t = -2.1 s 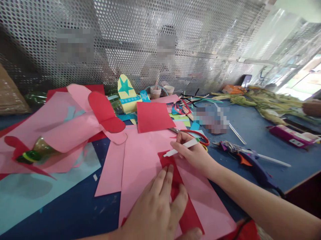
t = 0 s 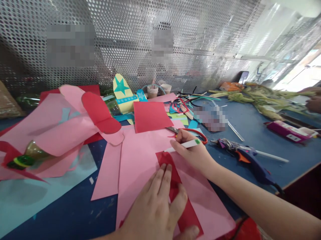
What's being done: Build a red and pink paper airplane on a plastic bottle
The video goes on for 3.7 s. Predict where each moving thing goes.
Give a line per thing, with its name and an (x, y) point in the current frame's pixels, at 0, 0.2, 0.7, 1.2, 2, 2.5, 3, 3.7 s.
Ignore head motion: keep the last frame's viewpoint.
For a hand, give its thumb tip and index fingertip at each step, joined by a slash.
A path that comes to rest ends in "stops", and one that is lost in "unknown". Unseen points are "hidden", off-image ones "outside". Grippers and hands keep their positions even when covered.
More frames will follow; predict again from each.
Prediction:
white marker with green end: (183, 145) (183, 146) (184, 146) (186, 146) (188, 146) (191, 137) (180, 153) (191, 138)
right hand: (171, 142)/(180, 146) (170, 143)/(178, 146) (172, 143)/(180, 146) (175, 143)/(183, 146) (179, 146)/(187, 148) (180, 131)/(183, 137) (166, 151)/(176, 154) (179, 131)/(184, 135)

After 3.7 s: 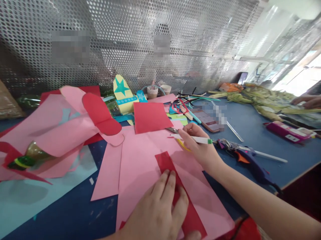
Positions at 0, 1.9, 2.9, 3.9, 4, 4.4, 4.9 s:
white marker with green end: (191, 138) (192, 126) stops
red paper strip: (179, 187) (155, 154) (141, 148) (133, 140) (136, 142) (144, 147) (146, 148)
scissors with yellow and red handles: (177, 133) (194, 130) (191, 135) (168, 143) stops
left hand: (195, 235)/(182, 189) (145, 161)/(153, 137) (148, 132)/(150, 132) (139, 117)/(139, 122) (142, 118)/(141, 123) (146, 122)/(151, 128) (148, 123)/(152, 127)
right hand: (178, 132)/(184, 136) (188, 126)/(186, 137) (176, 134)/(178, 137) (162, 135)/(153, 150) (160, 142)/(155, 154) (159, 148)/(159, 156) (159, 146)/(158, 155)

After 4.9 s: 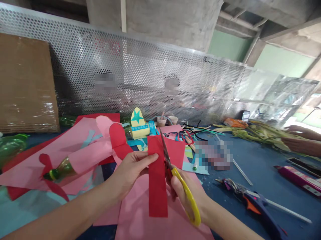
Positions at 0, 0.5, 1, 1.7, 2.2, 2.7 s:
red paper strip: (157, 176) (157, 176) (151, 173) (149, 172) (147, 170) (139, 162)
left hand: (161, 155)/(163, 158) (161, 155)/(162, 160) (159, 154)/(159, 159) (159, 153)/(158, 158) (157, 151)/(153, 159) (151, 143)/(154, 150)
right hand: (167, 176)/(165, 185) (168, 174)/(168, 184) (170, 173)/(175, 184) (168, 171)/(174, 185) (169, 169)/(174, 186) (172, 168)/(176, 183)

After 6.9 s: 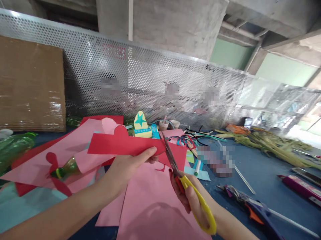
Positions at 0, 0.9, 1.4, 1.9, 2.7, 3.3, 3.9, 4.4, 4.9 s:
red paper strip: (126, 145) (131, 135) (136, 129) (137, 126) (138, 127) (140, 128) (146, 141) (166, 145) (166, 181)
scissors with yellow and red handles: (184, 181) (183, 181) (182, 181) (181, 184) (181, 182) (181, 181) (178, 177) (183, 180) (183, 180)
left hand: (158, 148)/(156, 152) (156, 144)/(156, 146) (152, 139)/(154, 143) (152, 141)/(155, 146) (153, 144)/(155, 152) (152, 144)/(154, 153) (159, 151)/(159, 155) (156, 144)/(155, 141) (170, 183)/(168, 177)
right hand: (187, 187)/(178, 195) (185, 185)/(180, 196) (183, 185)/(179, 196) (180, 193)/(174, 197) (182, 192)/(176, 197) (179, 189)/(181, 196) (175, 168)/(176, 170) (181, 157)/(185, 160) (180, 157)/(178, 159)

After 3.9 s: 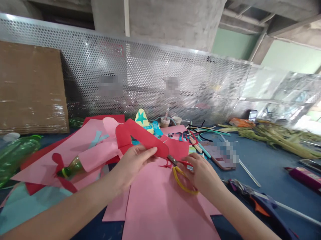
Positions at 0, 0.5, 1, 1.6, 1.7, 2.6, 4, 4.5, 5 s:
red paper strip: (146, 138) (168, 142) (169, 176) (165, 173) (165, 173) (169, 173) (164, 173) (164, 169) (138, 167)
left hand: (160, 148)/(161, 152) (157, 141)/(156, 138) (173, 179)/(171, 173) (166, 172)/(167, 171) (165, 170)/(168, 171) (169, 176)/(165, 176) (118, 139)/(123, 135) (126, 145)/(124, 132) (120, 139)/(118, 142)
right hand: (177, 164)/(179, 166) (183, 153)/(187, 155) (182, 153)/(180, 155) (176, 160)/(177, 159) (175, 160)/(176, 160) (171, 168)/(175, 168) (170, 173)/(172, 173) (169, 170)/(174, 172) (139, 169)/(146, 170)

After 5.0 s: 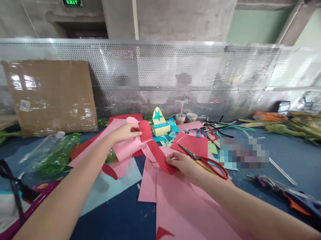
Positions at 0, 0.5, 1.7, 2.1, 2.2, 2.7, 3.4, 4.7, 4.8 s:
red paper strip: (161, 157) (172, 164) (172, 125) (174, 121) (177, 124) (180, 131) (179, 131) (178, 134) (176, 135)
scissors with yellow and red handles: (205, 163) (205, 163) hidden (203, 164) (203, 164) (202, 164) (204, 164) (198, 165) (195, 164)
left hand: (143, 133)/(141, 136) (159, 127)/(156, 127) (170, 126)/(168, 125) (170, 124)/(166, 126) (172, 126)/(168, 129) (176, 131)/(171, 132) (176, 132)/(169, 132) (174, 138)/(175, 138) (173, 139)/(173, 141)
right hand: (163, 159)/(168, 160) (182, 161)/(182, 160) unknown

